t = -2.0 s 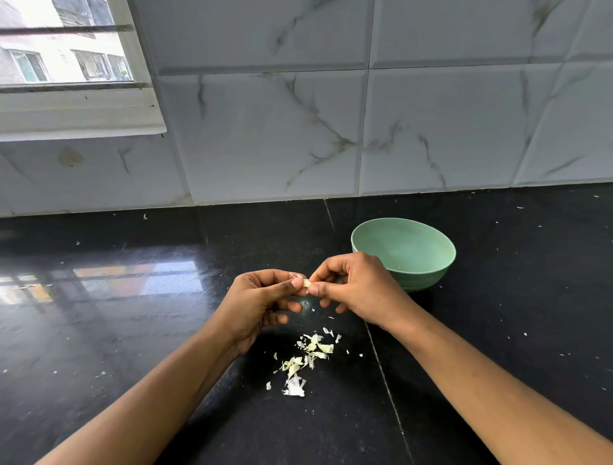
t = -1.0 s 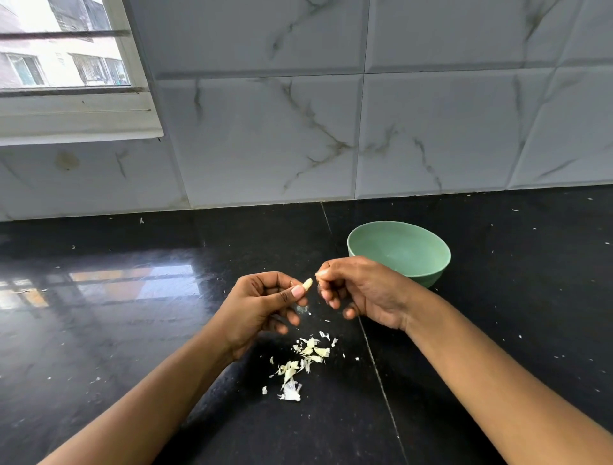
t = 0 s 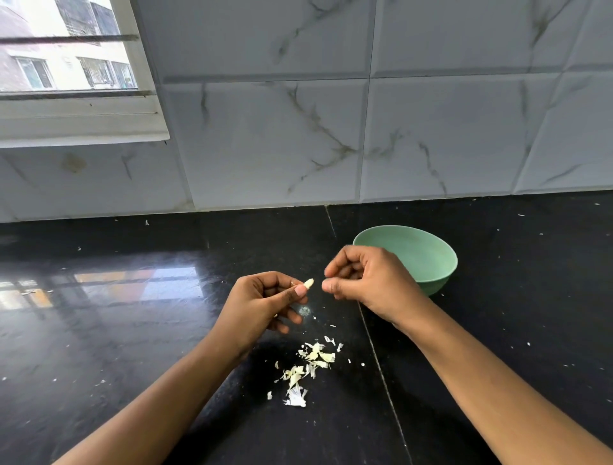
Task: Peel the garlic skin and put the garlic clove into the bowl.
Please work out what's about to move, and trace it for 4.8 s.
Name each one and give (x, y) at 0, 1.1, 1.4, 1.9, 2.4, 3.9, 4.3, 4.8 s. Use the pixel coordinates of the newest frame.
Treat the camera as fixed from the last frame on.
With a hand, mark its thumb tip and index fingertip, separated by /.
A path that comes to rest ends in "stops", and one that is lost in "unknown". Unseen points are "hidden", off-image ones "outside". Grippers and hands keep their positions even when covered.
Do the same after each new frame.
pale garlic clove: (307, 284) (316, 282) (315, 283) (312, 288) (312, 286) (309, 291) (314, 292) (328, 276)
left hand: (306, 289)/(306, 291) (311, 338)/(308, 319) (300, 304)/(304, 291) (307, 291)/(308, 294) (304, 291)/(309, 294) (318, 297)/(313, 303) (320, 299)/(312, 312) (305, 294)/(293, 312)
right hand: (319, 287)/(325, 279) (316, 283)/(314, 277) (315, 288)/(313, 278) (311, 293)/(310, 285) (314, 293)/(311, 282) (311, 285)/(311, 294) (313, 279)/(317, 300) (327, 260)/(333, 286)

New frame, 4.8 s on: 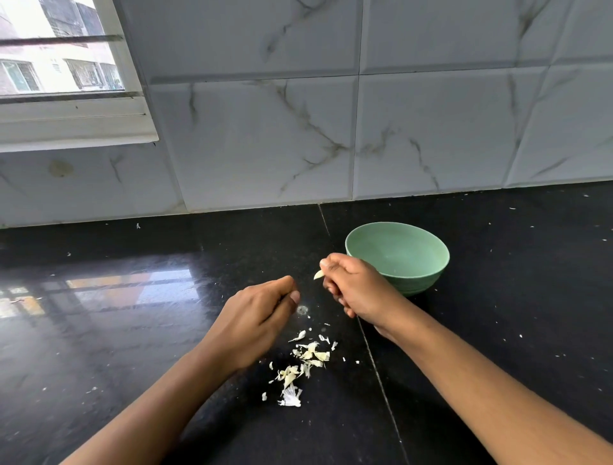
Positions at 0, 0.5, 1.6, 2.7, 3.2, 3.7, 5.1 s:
pale garlic clove: (320, 274) (313, 281) (303, 287) (292, 283) (299, 291) (293, 284) (289, 269)
left hand: (298, 294)/(286, 312) (312, 301)/(297, 313) (298, 291)/(298, 308) (289, 283)/(298, 298) (301, 290)/(300, 305) (286, 281)/(295, 299) (286, 269)/(293, 287)
right hand: (319, 259)/(325, 284) (310, 265)/(317, 288) (300, 273)/(308, 288) (299, 293)/(294, 280) (298, 289)/(300, 290) (305, 297)/(290, 262) (310, 275)/(303, 256)

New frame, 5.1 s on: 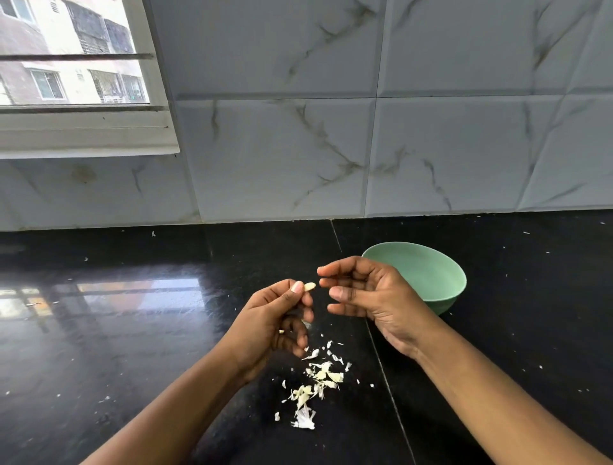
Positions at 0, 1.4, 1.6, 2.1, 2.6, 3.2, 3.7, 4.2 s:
pale garlic clove: (308, 287) (317, 294) (328, 278) (385, 246) (413, 261) (404, 311) hidden hidden
green bowl: (413, 278) (413, 278) (413, 278) (413, 278) (414, 283) (405, 291) (414, 284) (414, 284)
left hand: (305, 286)/(311, 305) (311, 303)/(312, 295) (283, 276)/(294, 275) (341, 271)/(334, 248) (364, 286)/(370, 246) (352, 292)/(366, 247) (347, 258)/(332, 235) (261, 323)/(269, 310)
right hand: (328, 294)/(322, 275) (317, 300)/(324, 288) (329, 289)/(333, 275) (384, 249)/(383, 240) (412, 262)/(407, 257) (415, 274)/(402, 274) (353, 270)/(343, 266) (282, 325)/(287, 317)

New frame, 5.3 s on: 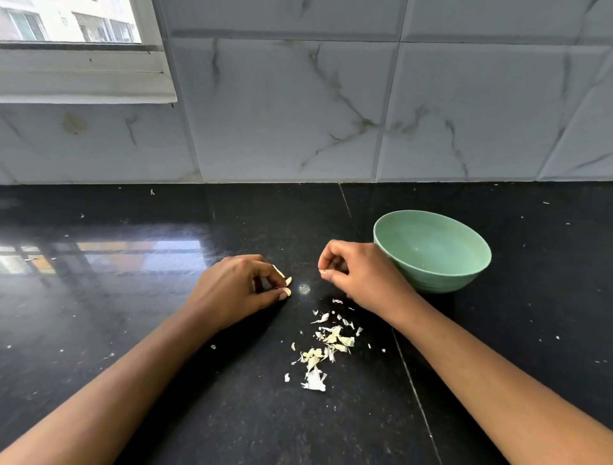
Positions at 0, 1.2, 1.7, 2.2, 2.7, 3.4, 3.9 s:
left hand: (289, 292)/(285, 287) (304, 314)/(310, 276) (305, 315)/(310, 276) (311, 297)/(316, 265) (310, 281)/(306, 268) (313, 281)/(313, 266) (311, 276)/(310, 267)
right hand: (322, 272)/(321, 271) (338, 282)/(331, 282) (339, 285)/(331, 285) (317, 279)/(317, 281) (311, 277)/(304, 276) (310, 273)/(311, 278) (310, 266)/(310, 273)

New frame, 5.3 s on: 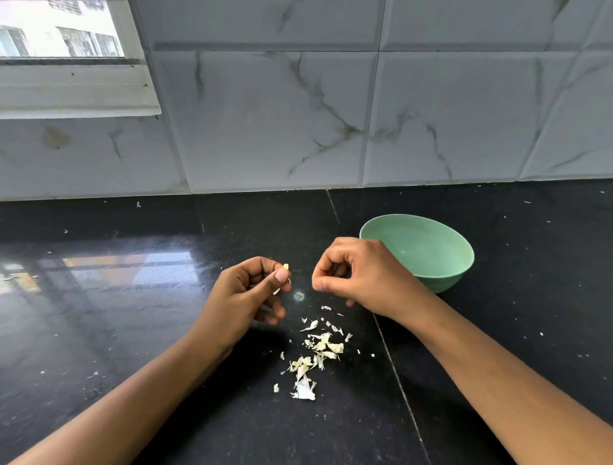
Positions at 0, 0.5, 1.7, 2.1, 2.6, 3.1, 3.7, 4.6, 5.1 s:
small slender garlic clove: (285, 268) (298, 279) (310, 306) (309, 299) (299, 290) (300, 287) stops
left hand: (290, 274)/(289, 279) (301, 284)/(300, 290) (312, 310)/(306, 315) (311, 307)/(304, 309) (304, 299)/(296, 298) (305, 294)/(297, 286) (305, 297)/(300, 295) stops
right hand: (312, 285)/(316, 283) (309, 283)/(299, 273) (312, 293)/(315, 304) (318, 298)/(319, 296) (313, 291)/(309, 283) (297, 285)/(301, 291) (302, 288)/(301, 293) (309, 299)/(310, 296) (318, 278)/(311, 270)

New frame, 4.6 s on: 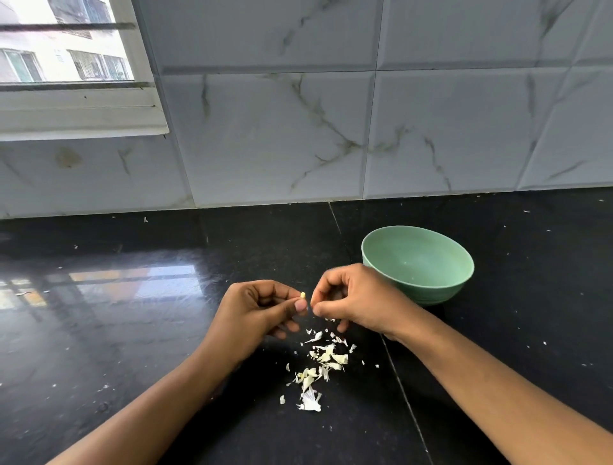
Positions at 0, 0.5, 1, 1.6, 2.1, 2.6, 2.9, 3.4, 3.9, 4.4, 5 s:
left hand: (306, 306)/(304, 303) (307, 306)/(307, 306) (309, 307)/(308, 307) (320, 331)/(314, 310) (310, 314)/(305, 298) (309, 301)/(308, 295) (302, 298)/(305, 297) (300, 297)/(303, 300) (302, 299)/(303, 303) (295, 291)/(299, 298) (297, 291)/(300, 301)
right hand: (313, 310)/(314, 307) (321, 289)/(314, 282) (304, 300)/(305, 294) (312, 288)/(314, 289) (311, 292)/(313, 291) (305, 297)/(310, 300) (316, 290)/(310, 297) (305, 302)/(307, 287) (306, 292)/(307, 293) (302, 289)/(303, 290) (296, 295)/(301, 292)

